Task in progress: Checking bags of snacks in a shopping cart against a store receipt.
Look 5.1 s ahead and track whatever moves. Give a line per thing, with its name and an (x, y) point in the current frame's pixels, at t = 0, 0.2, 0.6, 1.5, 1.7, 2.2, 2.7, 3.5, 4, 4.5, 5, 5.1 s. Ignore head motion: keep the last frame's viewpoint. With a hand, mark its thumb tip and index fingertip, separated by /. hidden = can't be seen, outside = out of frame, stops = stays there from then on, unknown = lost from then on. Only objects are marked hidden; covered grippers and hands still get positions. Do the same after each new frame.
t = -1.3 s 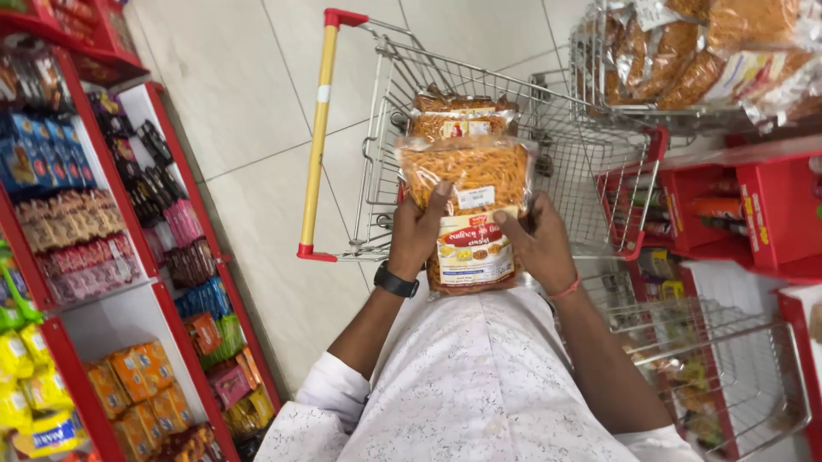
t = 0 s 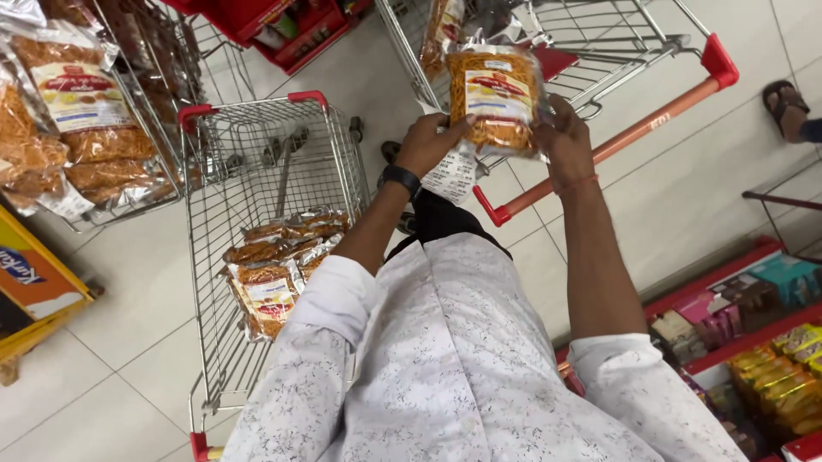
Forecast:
clear bag of orange snack sticks: (495, 100) (480, 83) (480, 83) hidden hidden hidden hidden hidden hidden hidden hidden hidden
clear bag of orange snack sticks: (266, 296) (266, 296) (266, 296) (266, 296) (266, 296) (266, 296) (266, 296) (189, 347) (206, 335) (171, 393) (156, 402) (186, 368)
white printed paper strip: (452, 173) (452, 164) (389, 180) (241, 403) (235, 409) (241, 393) (241, 398) (288, 348) hidden hidden hidden hidden
left hand: (471, 123)/(458, 136) (464, 129)/(453, 135) (400, 192)/(389, 167) (237, 407)/(198, 406) (240, 410)/(210, 407) (241, 399)/(228, 389) (244, 405)/(224, 396) (264, 353)/(286, 342) (185, 394)/(189, 367) (174, 419)/(173, 390) (163, 423)/(163, 392) (164, 421)/(162, 391)
right hand: (537, 126)/(541, 97) (531, 123)/(529, 101) (436, 161)/(439, 155) (226, 401)/(214, 405) (199, 401)/(189, 402) (211, 395)/(205, 393) (240, 276)/(214, 247) (188, 351)/(134, 350) (234, 390)/(231, 383) (113, 449)/(102, 445) (92, 456)/(49, 444) (79, 450)/(6, 439)

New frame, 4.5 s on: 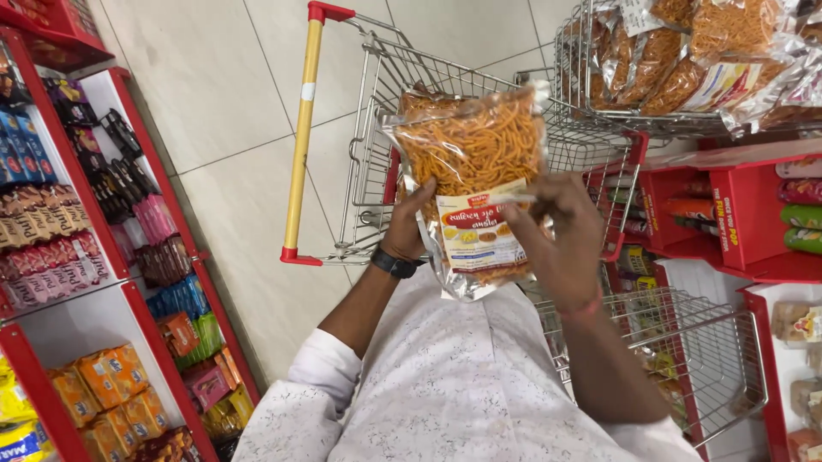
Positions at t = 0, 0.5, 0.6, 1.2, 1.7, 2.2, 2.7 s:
clear bag of orange snack sticks: (473, 190) (479, 190) (478, 192) (506, 222) (586, 300) (619, 391) (613, 383)
left hand: (428, 183)/(449, 169) (443, 186)/(463, 172) (443, 186)/(464, 171) (514, 218)/(495, 212) (578, 323)/(551, 299) (592, 377)/(578, 361) (584, 370)/(573, 352)
right hand: (507, 208)/(520, 201) (505, 188)/(554, 163) (523, 180)/(603, 145) (544, 242)/(566, 218) (585, 348)/(600, 331) (608, 430)/(621, 421) (575, 436)/(592, 431)

